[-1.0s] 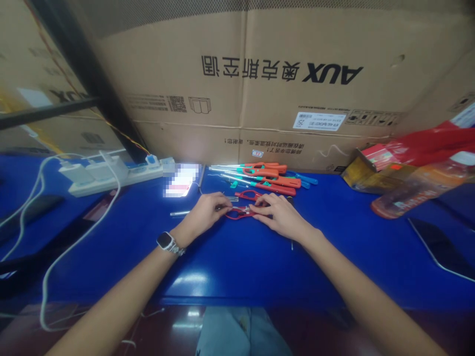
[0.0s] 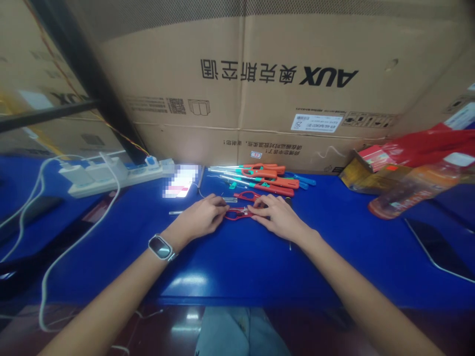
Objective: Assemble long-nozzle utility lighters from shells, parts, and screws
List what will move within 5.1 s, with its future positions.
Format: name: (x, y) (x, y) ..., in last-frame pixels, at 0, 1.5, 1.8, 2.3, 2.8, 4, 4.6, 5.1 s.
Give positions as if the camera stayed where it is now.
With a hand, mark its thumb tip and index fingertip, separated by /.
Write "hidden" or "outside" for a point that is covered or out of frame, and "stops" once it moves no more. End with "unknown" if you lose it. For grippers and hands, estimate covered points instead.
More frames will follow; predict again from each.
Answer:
red long-nozzle lighter body: (233, 213) (234, 213) (233, 212) (233, 213) (232, 213) (233, 214) (243, 212) (231, 213)
left hand: (226, 213)/(230, 213) (236, 208)/(240, 212) (230, 210)/(237, 213) (227, 216)/(235, 213) (231, 210)/(232, 212) (227, 218)/(235, 211) (235, 226)/(248, 217) (214, 200)/(225, 196)
right hand: (253, 217)/(246, 210) (253, 217)/(246, 212) (253, 217)/(246, 212) (253, 218)/(245, 211) (253, 218)/(245, 212) (252, 220)/(244, 208) (259, 207)/(249, 200) (252, 198)/(257, 196)

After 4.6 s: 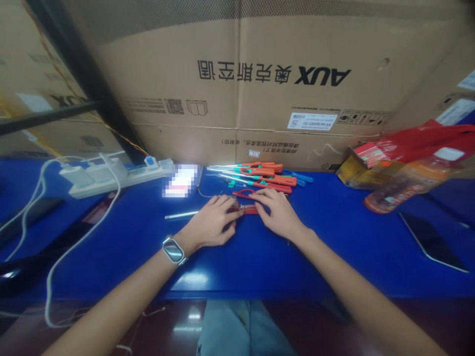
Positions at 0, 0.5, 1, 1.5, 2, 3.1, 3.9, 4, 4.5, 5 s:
red long-nozzle lighter body: (242, 210) (229, 211) (225, 211) (222, 209) (222, 212) (231, 209) (231, 201) (230, 193) (237, 188) (229, 201)
red lighter shell half: (247, 195) (251, 195) (243, 198) (232, 208) (230, 212) (237, 208) (239, 203) (240, 199) (242, 202) (230, 216)
left hand: (234, 223)/(247, 215) (213, 198)/(224, 194) (205, 200)/(213, 198) (202, 205)/(213, 201) (210, 210)/(218, 207) (232, 209)/(228, 213) (229, 202)/(230, 195) (227, 196)/(229, 182) (233, 167)/(238, 176) (233, 172)/(234, 186)
right hand: (257, 204)/(248, 198) (251, 196)/(255, 194) (233, 206)/(237, 191) (228, 218)/(228, 205) (227, 223)/(227, 209) (230, 217)/(232, 207) (242, 207)/(244, 207) (243, 203)/(245, 204) (238, 198)/(245, 203) (233, 204)/(236, 212)

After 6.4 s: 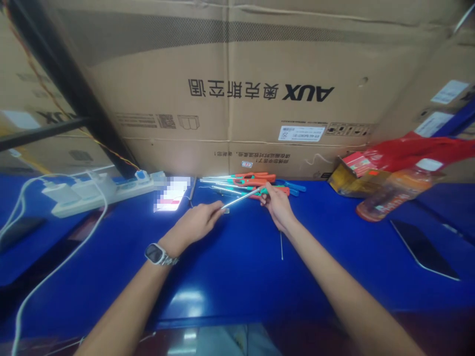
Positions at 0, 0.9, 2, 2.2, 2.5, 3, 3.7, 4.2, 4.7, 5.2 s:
teal nozzle collar: (263, 192) (258, 197) (253, 199) (242, 207) (236, 208) (231, 208) (233, 209) (230, 210) (227, 214) (243, 200)
left hand: (225, 210)/(220, 218) (228, 212)/(221, 220) (231, 212)/(226, 215) (233, 213)/(229, 201) (233, 214)/(228, 218) (231, 213)/(226, 221) (235, 216)/(228, 223) (231, 216)/(231, 210) (231, 218)/(234, 200) (227, 214)/(218, 215)
right hand: (265, 181)/(260, 191) (254, 188)/(261, 196) (248, 188)/(259, 202) (237, 193)/(247, 207) (234, 196)/(244, 213) (237, 198)/(238, 203) (240, 198)/(241, 204) (231, 204)/(235, 207) (225, 209)/(232, 212) (242, 193)/(245, 199)

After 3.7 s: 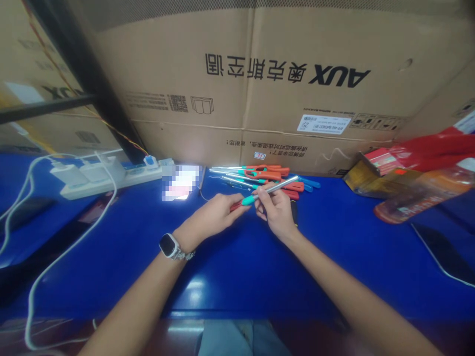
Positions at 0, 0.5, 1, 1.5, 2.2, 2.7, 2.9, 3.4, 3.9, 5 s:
red long-nozzle lighter body: (237, 206) (237, 205) (238, 208) (243, 195) (255, 192) (258, 190) (258, 192) (240, 219) (233, 217) (233, 217)
teal nozzle collar: (249, 201) (243, 202) (240, 205) (258, 192) (267, 180) (263, 162) (263, 163) hidden hidden hidden
black and yellow screwdriver: (295, 218) (295, 218) (295, 218) (295, 218) (295, 218) (295, 218) (295, 218) (295, 218) (295, 218) (261, 169)
left hand: (249, 208)/(240, 215) (243, 208)/(243, 201) (243, 210)/(246, 192) (240, 206)/(230, 206) (256, 208)/(247, 217) (249, 198)/(248, 216) (224, 182)/(228, 205) (240, 199)/(230, 220) (251, 207)/(243, 214) (236, 193)/(234, 197)
right hand: (258, 189)/(256, 196) (246, 195)/(249, 199) (240, 200)/(245, 204) (259, 184)/(260, 191) (257, 188)/(254, 198) (253, 191)/(249, 194) (252, 197)/(249, 198) (253, 223)/(250, 220) (281, 209)/(275, 203) (248, 168)/(252, 168)

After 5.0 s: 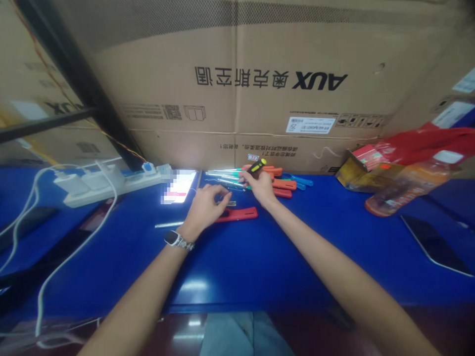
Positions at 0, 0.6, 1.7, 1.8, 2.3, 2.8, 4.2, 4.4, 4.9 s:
black and yellow screwdriver: (253, 170) (257, 176) (266, 183) (264, 183) (271, 179) (272, 178) (259, 181) stops
left hand: (231, 194)/(229, 198) (233, 198)/(232, 201) (238, 203)/(238, 206) (238, 203)/(238, 207) (246, 205)/(245, 206) (255, 217)/(253, 210) (257, 198)/(255, 201) (258, 199)/(258, 202) (257, 197)/(254, 198)
right hand: (241, 170)/(246, 170) (246, 176)/(247, 176) (254, 183)/(254, 187) (253, 185)/(253, 187) (257, 181)/(259, 184) (257, 182)/(260, 184) (245, 188)/(247, 183) (250, 189)/(245, 182) (245, 188)/(257, 189)

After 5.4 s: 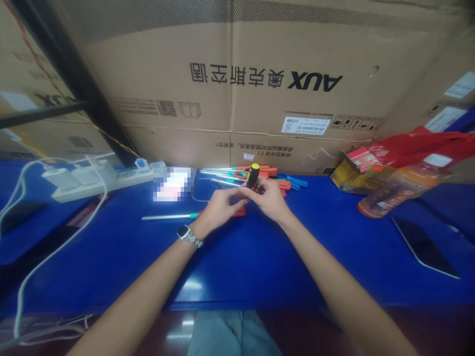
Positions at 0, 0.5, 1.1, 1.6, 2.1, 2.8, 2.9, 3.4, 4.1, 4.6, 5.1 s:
left hand: (249, 200)/(250, 197) (249, 201)/(246, 202) (240, 217)/(234, 212) (240, 215)/(233, 211) (237, 212)/(229, 209) (237, 215)/(229, 209) stops
right hand: (239, 187)/(240, 185) (244, 186)/(239, 186) (237, 184)/(240, 179) (237, 186)/(245, 184) (245, 182)/(236, 174) (240, 177)/(240, 179) (244, 178)/(242, 182) (235, 183)/(238, 185) (238, 183)/(237, 183) (233, 184)/(246, 185) (238, 184)/(243, 187)

